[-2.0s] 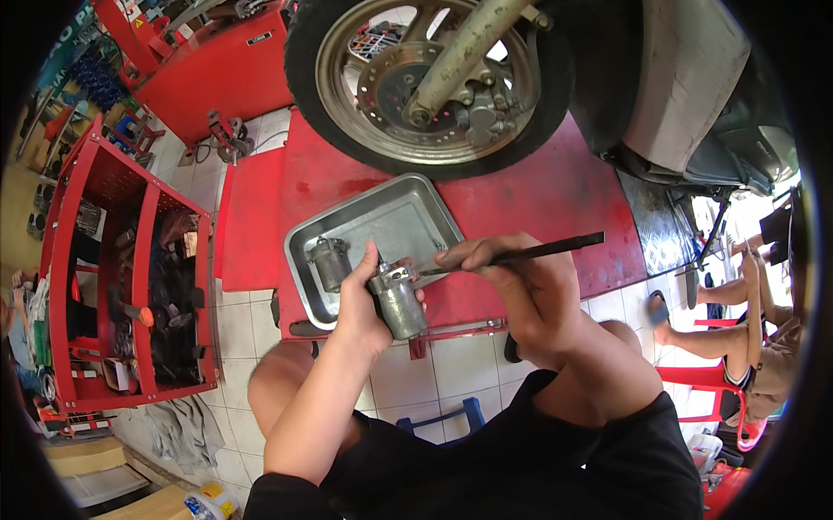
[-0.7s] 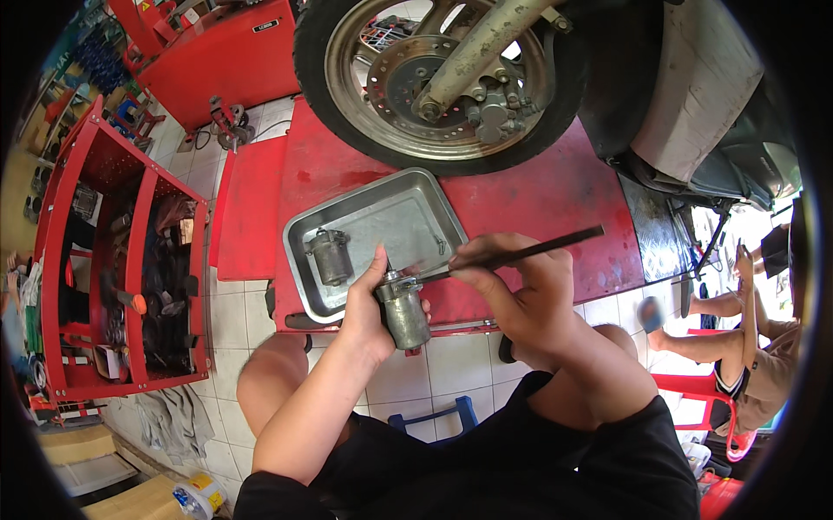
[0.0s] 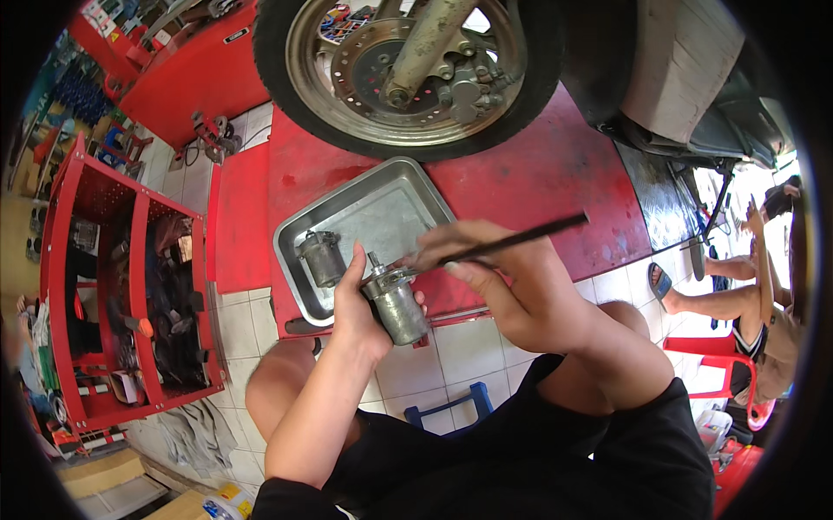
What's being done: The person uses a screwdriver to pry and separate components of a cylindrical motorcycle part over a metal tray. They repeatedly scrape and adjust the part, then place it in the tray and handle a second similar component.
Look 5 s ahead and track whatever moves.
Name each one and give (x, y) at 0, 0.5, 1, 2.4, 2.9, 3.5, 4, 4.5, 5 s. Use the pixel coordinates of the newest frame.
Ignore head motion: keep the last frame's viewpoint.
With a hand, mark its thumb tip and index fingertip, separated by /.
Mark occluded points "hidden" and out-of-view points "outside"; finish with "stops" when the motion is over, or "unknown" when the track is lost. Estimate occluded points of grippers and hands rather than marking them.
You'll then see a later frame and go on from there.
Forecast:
cylindrical metal starter motor: (396, 304) (397, 304) (402, 302) (398, 294) (402, 292) (398, 289) (384, 280) (378, 285) (371, 270)
black T-handle screwdriver: (495, 246) (498, 230) (500, 242) (486, 242) (486, 267) (493, 238) (456, 218) (442, 226) (415, 216)
left hand: (352, 243)/(409, 259) (351, 243)/(411, 258) (352, 241)/(414, 258) (353, 237)/(404, 251) (354, 233)/(407, 247) (351, 229)/(408, 245) (328, 227)/(388, 234) (324, 231)/(384, 239) (310, 225)/(365, 231)
right hand: (462, 264)/(439, 242) (465, 253)/(445, 212) (483, 247)/(462, 251) (453, 251)/(450, 250) (463, 267)/(460, 274) (459, 244)/(462, 236) (440, 228)/(452, 223) (442, 231)/(442, 228) (415, 240)/(419, 227)

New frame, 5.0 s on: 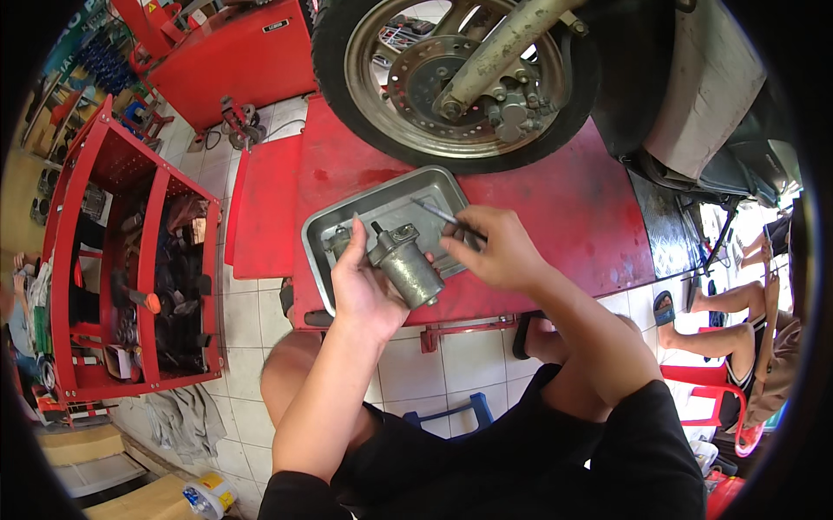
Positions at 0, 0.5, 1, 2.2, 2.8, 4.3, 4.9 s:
cylindrical metal starter motor: (406, 269) (416, 278) (416, 265) (429, 271) stops
black T-handle screwdriver: (453, 222) (447, 262) (445, 254) (435, 270) (443, 272) (449, 278) (446, 279)
left hand: (353, 218)/(403, 231) (381, 234)/(417, 238) (369, 231)/(413, 227) (397, 231)/(425, 238) (401, 239)/(438, 244) (402, 251)/(438, 251) (404, 250)/(442, 253)
right hand: (451, 245)/(454, 234) (435, 270)/(435, 257) (440, 263)/(441, 250) (431, 281)/(435, 268) (438, 281)/(441, 269) (437, 287)/(450, 278) (436, 290)/(447, 278)

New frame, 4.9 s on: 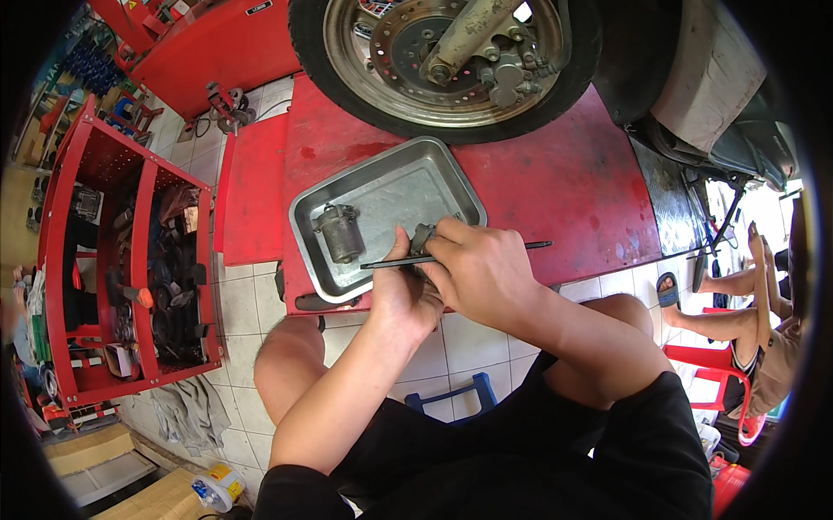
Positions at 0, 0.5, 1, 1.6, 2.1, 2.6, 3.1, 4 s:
cylindrical metal starter motor: (424, 247) (424, 253) (414, 261) (395, 247) (399, 248) (398, 247) (397, 246) (394, 242)
black T-handle screwdriver: (440, 257) (440, 262) (522, 188) (471, 235) (450, 250) stops
left hand: (394, 227)/(435, 229) (387, 233)/(430, 231) (367, 232)/(404, 229) (346, 222)/(378, 216) (351, 221)/(378, 217) (347, 221)/(376, 216) (346, 225)/(373, 215) (342, 220)/(368, 213)
right hand: (429, 269)/(441, 255) (429, 268)/(438, 256) (513, 204)/(505, 195) (489, 250)/(496, 231) (475, 259)/(492, 247) (470, 262)/(486, 249) (471, 260)/(485, 247) (472, 266)/(477, 248)

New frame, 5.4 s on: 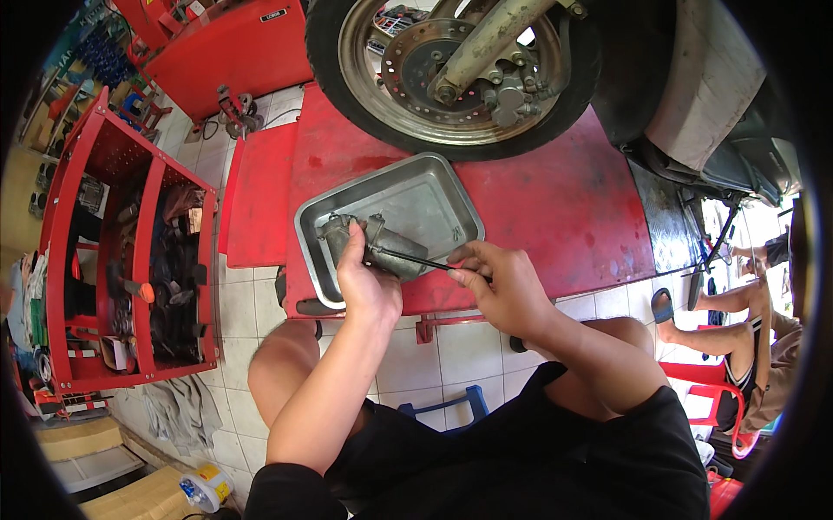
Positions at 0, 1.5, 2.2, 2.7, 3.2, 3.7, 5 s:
left hand: (350, 225)/(369, 220) (395, 225)/(390, 223) (406, 233)/(392, 228) (375, 215)/(379, 212) (342, 216)/(372, 213) (349, 217)/(376, 215) (364, 218)/(378, 210)

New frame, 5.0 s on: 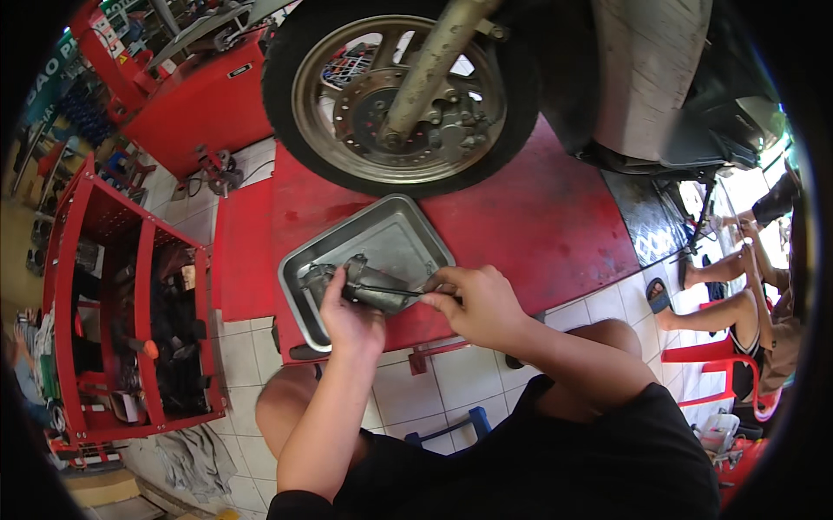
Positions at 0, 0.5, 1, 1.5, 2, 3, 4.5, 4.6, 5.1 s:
cylindrical metal starter motor: (376, 287) (375, 289) (374, 287) (367, 285) (371, 284) (372, 286) (332, 272) (329, 273) (341, 284)
black T-handle screwdriver: (414, 294) (414, 292) (414, 293) (408, 297) (401, 297) (415, 292) (454, 258) (445, 259) (439, 259)
left hand: (339, 267)/(352, 257) (337, 270)/(350, 259) (333, 272)/(348, 261) (326, 272)/(342, 260) (331, 273)/(348, 260) (333, 275)/(348, 262) (288, 270)/(308, 251) (278, 268)/(304, 247) (282, 271)/(329, 238)
right hand: (430, 304)/(434, 288) (433, 299)/(440, 284) (435, 299)/(436, 286) (427, 305)/(432, 292) (428, 309)/(434, 301) (437, 300)/(445, 287) (459, 263)/(474, 252) (453, 263)/(461, 254) (438, 264)/(438, 264)

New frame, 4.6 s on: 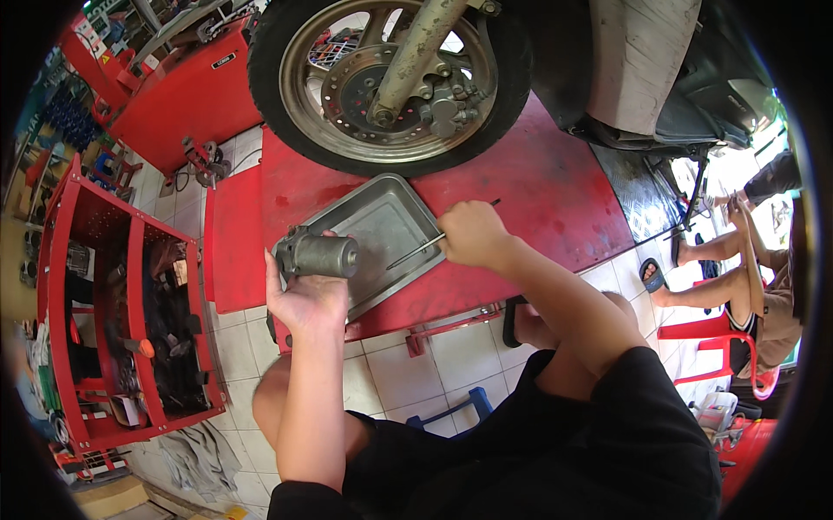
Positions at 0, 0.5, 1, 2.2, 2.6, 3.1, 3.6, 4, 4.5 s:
cylindrical metal starter motor: (319, 256) (332, 266) (341, 276) (342, 273) (345, 278) (340, 277) (333, 294) (338, 306) (344, 288)
black T-handle screwdriver: (436, 239) (429, 240) (417, 253) (417, 247) (411, 253) (414, 251) (411, 259) (410, 254) (402, 233)
left hand: (267, 254)/(293, 231) (272, 255)/(319, 218) (280, 266)/(336, 224) (282, 259)/(346, 217) (288, 258)/(359, 210) (282, 259)/(350, 212) (270, 282)/(335, 232) (273, 294)/(349, 238) (286, 273)/(344, 226)
right hand: (444, 242)/(452, 233) (429, 244)/(429, 244) (432, 254)/(429, 246) (430, 250)/(427, 247) (430, 257)/(424, 252) (432, 256)/(426, 247) (432, 260)/(425, 255) (429, 261)/(425, 253) (416, 248)/(419, 230)

